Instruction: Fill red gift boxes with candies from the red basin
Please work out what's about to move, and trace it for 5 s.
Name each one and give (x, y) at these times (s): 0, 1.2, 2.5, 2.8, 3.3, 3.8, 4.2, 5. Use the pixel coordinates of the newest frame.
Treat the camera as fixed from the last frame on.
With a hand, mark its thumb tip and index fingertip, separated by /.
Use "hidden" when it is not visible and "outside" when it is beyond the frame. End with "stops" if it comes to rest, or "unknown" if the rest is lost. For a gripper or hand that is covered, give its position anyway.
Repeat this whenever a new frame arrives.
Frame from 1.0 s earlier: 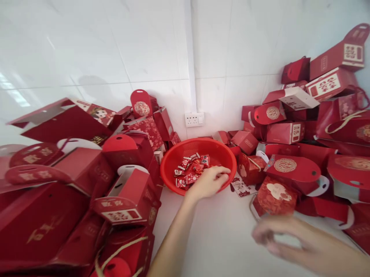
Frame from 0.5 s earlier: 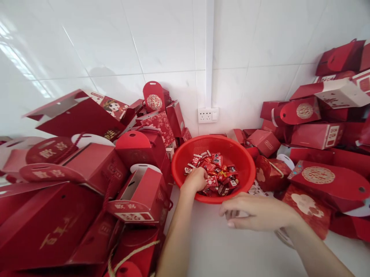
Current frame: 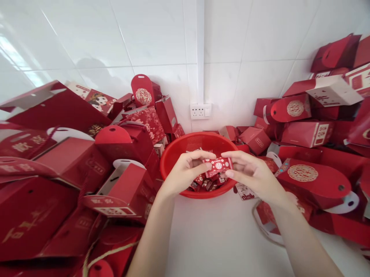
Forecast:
red candy with white dots: (218, 165) (218, 164) (219, 160) (216, 157) (215, 157) (215, 154) (209, 155) (214, 155)
left hand: (215, 165)/(217, 159) (215, 173)/(218, 155) (216, 166)/(214, 147) (210, 166)/(205, 145) (213, 161)/(210, 146) (208, 158)/(205, 147) (201, 155)/(198, 150) (209, 160)/(212, 150)
right hand: (225, 171)/(221, 155) (222, 170)/(221, 158) (228, 167)/(227, 151) (225, 164)/(224, 145) (232, 156)/(224, 149) (225, 162)/(222, 149) (221, 166)/(218, 153) (222, 157)/(222, 149)

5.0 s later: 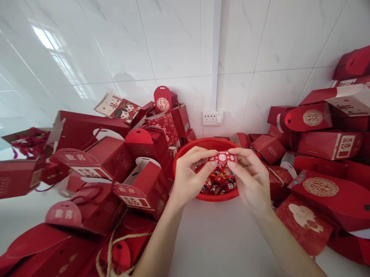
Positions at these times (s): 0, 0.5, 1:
right hand: (229, 161)/(230, 153) (231, 161)/(227, 160) (234, 160)/(230, 163)

